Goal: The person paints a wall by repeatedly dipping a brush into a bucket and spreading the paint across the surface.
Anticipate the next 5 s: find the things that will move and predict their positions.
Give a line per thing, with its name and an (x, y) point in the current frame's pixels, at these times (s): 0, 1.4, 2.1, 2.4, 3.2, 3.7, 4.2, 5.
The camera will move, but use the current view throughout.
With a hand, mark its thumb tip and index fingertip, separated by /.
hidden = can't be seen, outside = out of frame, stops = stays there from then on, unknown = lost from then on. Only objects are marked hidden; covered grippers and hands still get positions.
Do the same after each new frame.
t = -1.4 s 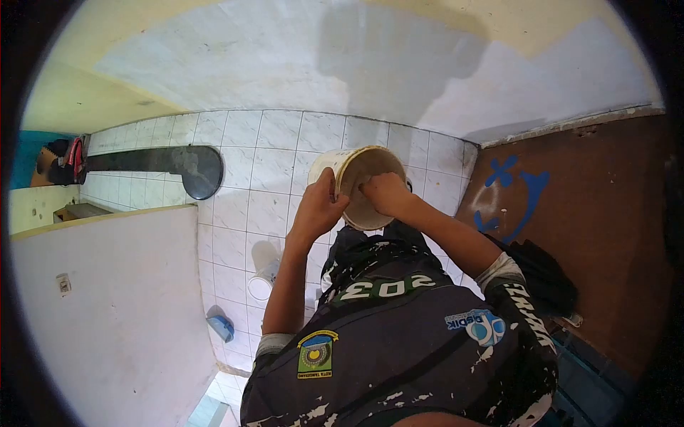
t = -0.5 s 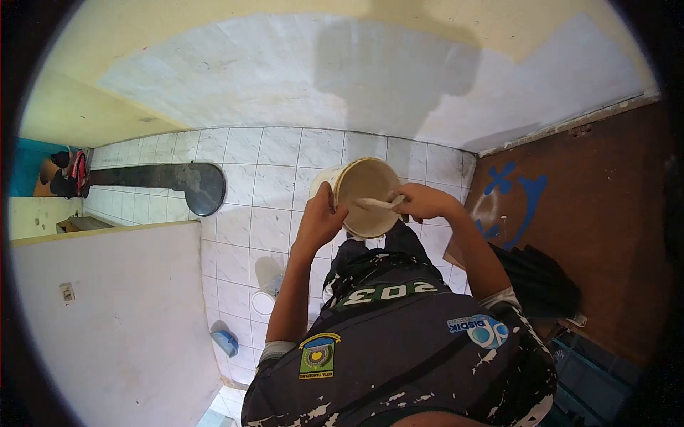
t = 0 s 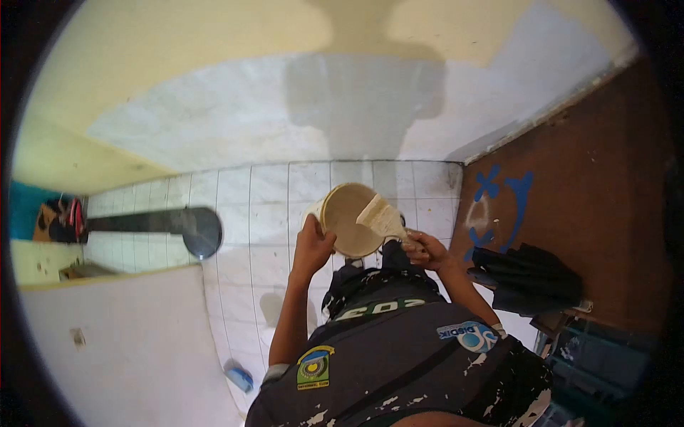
white paint bucket: (349, 220) (399, 124) (401, 124) (401, 124) (392, 126) (391, 127) (394, 123) (403, 123)
wide paintbrush: (387, 222) (544, 10) (516, 30) (524, 40) (515, 48) (502, 32) (532, 26) (504, 57)
left hand: (331, 233)/(321, 231) (380, 129)/(370, 127) (383, 125)/(373, 124) (382, 125)/(372, 123) (373, 126)/(363, 125) (369, 129)/(359, 128) (375, 124)/(366, 122) (385, 124)/(375, 123)
right hand: (411, 232)/(405, 238) (546, 33)/(549, 20) (513, 50)/(518, 37) (525, 62)/(528, 48) (516, 71)/(519, 58) (499, 52)/(503, 39) (530, 49)/(535, 37) (507, 69)/(505, 63)

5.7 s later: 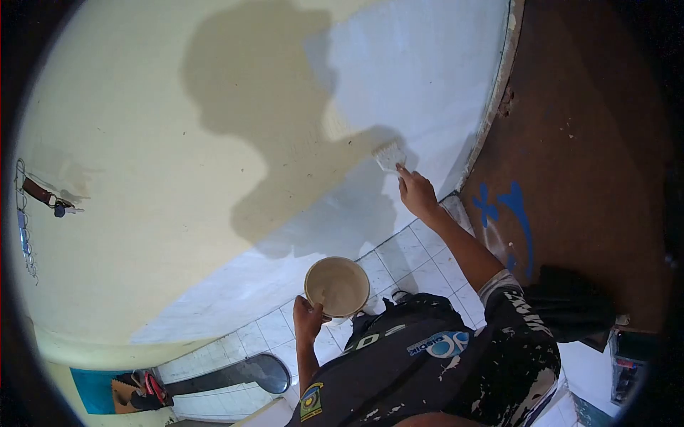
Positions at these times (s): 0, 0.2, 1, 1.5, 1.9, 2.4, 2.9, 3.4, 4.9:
white paint bucket: (337, 286) (338, 285) (334, 286) (340, 289) (338, 288) (337, 289) (335, 289) (340, 288) (333, 326)
wide paintbrush: (391, 159) (396, 170) (382, 160) (383, 143) (376, 127) (399, 166) (389, 66) (410, 167) (387, 289)
left hand: (319, 304)/(312, 307) (321, 302)/(313, 304) (318, 304)/(311, 307) (322, 303)/(315, 307) (321, 305)/(313, 309) (320, 305)/(312, 308) (317, 305)/(310, 309) (320, 302)/(312, 306) (314, 341)/(306, 342)
right hand: (400, 182)/(399, 167) (404, 187)/(403, 176) (391, 184)/(390, 168) (391, 161)/(391, 153) (387, 156)/(385, 138) (408, 181)/(406, 173) (411, 104)/(409, 83) (419, 182)/(418, 170) (401, 307)/(400, 295)

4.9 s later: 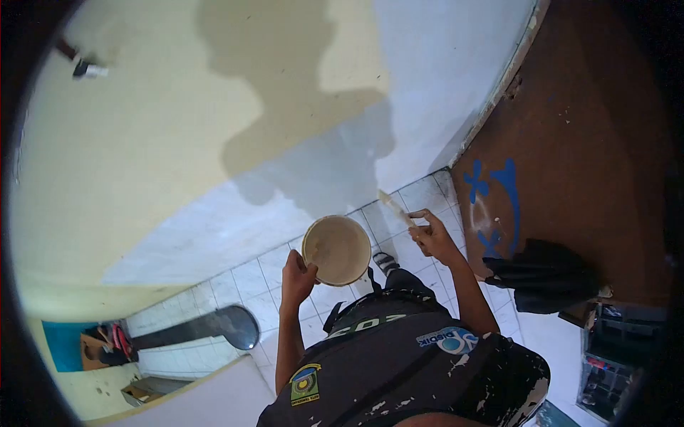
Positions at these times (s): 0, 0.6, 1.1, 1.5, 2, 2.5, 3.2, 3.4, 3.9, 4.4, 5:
white paint bucket: (336, 250) (304, 316) (294, 336) (292, 335) (291, 331) (292, 319) (325, 282) (332, 266) (345, 246) (331, 245) (333, 240)
wide paintbrush: (398, 211) (318, 310) (315, 316) (312, 321) (309, 327) (330, 316) (370, 219) (395, 114) outside (389, 22) (384, 68)
left hand: (313, 264)/(304, 265) (297, 327)/(287, 323) (290, 344)/(281, 340) (291, 344)/(282, 339) (287, 342)/(278, 339) (286, 332)/(280, 332) (307, 295)/(297, 297) (312, 281)/(302, 283) (326, 264)/(316, 268) (315, 260)/(305, 265) (314, 258)/(305, 260)
right hand: (411, 230)/(409, 220) (336, 315)/(326, 309) (324, 325)/(324, 323) (323, 326)/(320, 322) (322, 331)/(322, 323) (352, 321)/(342, 317) (397, 242)/(385, 239) (411, 149)/(406, 128) (402, 32)/(401, 10) (404, 55)/(401, 34) (395, 94)/(393, 73)

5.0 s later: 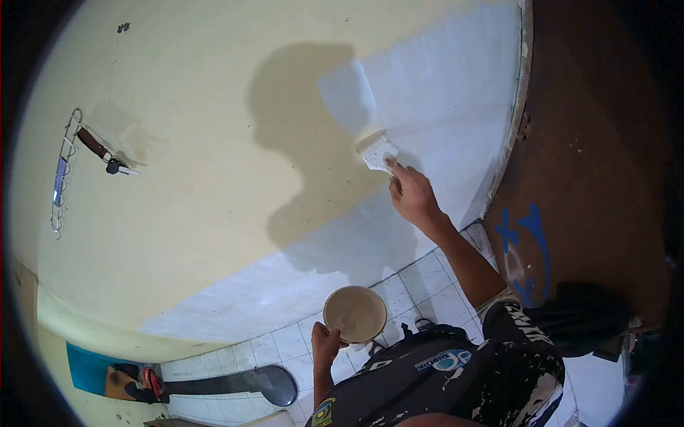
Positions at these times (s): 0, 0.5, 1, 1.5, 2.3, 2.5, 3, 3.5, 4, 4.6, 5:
wide paintbrush: (381, 155) (378, 132) (374, 115) (395, 178) (401, 173) (378, 104) (394, 184) (392, 137) (406, 188) (390, 157) (406, 198)
right hand: (394, 179)/(389, 158) (394, 162)/(391, 142) (391, 153)/(387, 127) (406, 204)/(402, 185) (412, 198)/(409, 181) (394, 139)/(391, 114) (403, 204)/(400, 187) (402, 165)/(400, 144) (411, 200)/(410, 192) (399, 184)/(396, 167) (411, 212)/(410, 205)

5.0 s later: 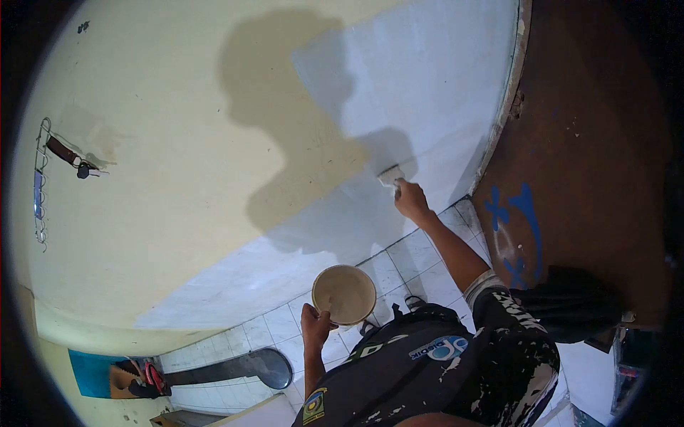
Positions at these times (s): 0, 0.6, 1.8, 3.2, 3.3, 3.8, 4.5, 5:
white paint bucket: (343, 295) (345, 290) (343, 292) (344, 295) (344, 294) (348, 290) (344, 321) (317, 342)
wide paintbrush: (392, 177) (374, 119) (374, 164) (395, 157) (390, 136) (370, 82) (404, 278) (337, 342)
left hand: (327, 311)/(319, 313) (327, 307)/(319, 310) (326, 310)/(318, 314) (328, 312)/(320, 316) (326, 312)/(317, 315) (330, 309)/(321, 312) (329, 337)/(321, 339) (312, 354)/(303, 353)
right hand: (398, 192)/(397, 184) (387, 148)/(383, 129) (382, 190)/(379, 173) (405, 167)/(405, 161) (400, 143)/(400, 136) (386, 115)/(384, 98) (413, 293)/(415, 285) (354, 350)/(349, 340)

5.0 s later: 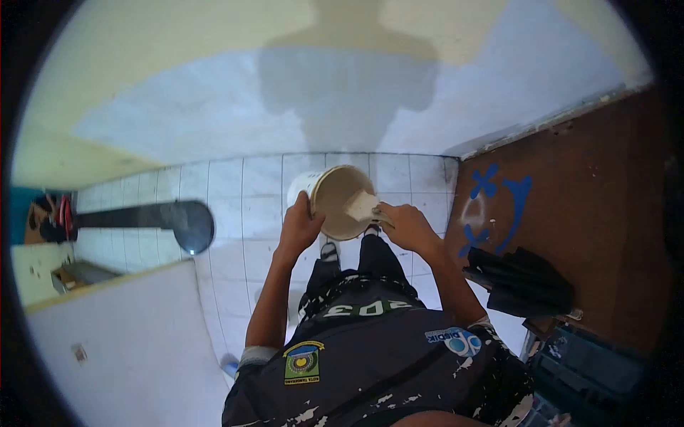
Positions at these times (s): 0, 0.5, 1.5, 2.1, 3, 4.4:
white paint bucket: (335, 201) (305, 226) (298, 234) (312, 227) (372, 155) (356, 144)
wide paintbrush: (364, 208) (352, 218) (328, 237) (350, 229) (528, 46) (493, 42)
left hand: (320, 213)/(307, 208) (296, 236)/(286, 230) (286, 247)/(278, 240) (294, 239)/(283, 236) (340, 165)/(327, 165) (332, 152)/(320, 154)
right hand: (383, 225)/(379, 212) (331, 228)/(322, 224) (349, 240)/(347, 244) (375, 241)/(368, 244) (532, 85)/(526, 74) (487, 69)/(499, 51)

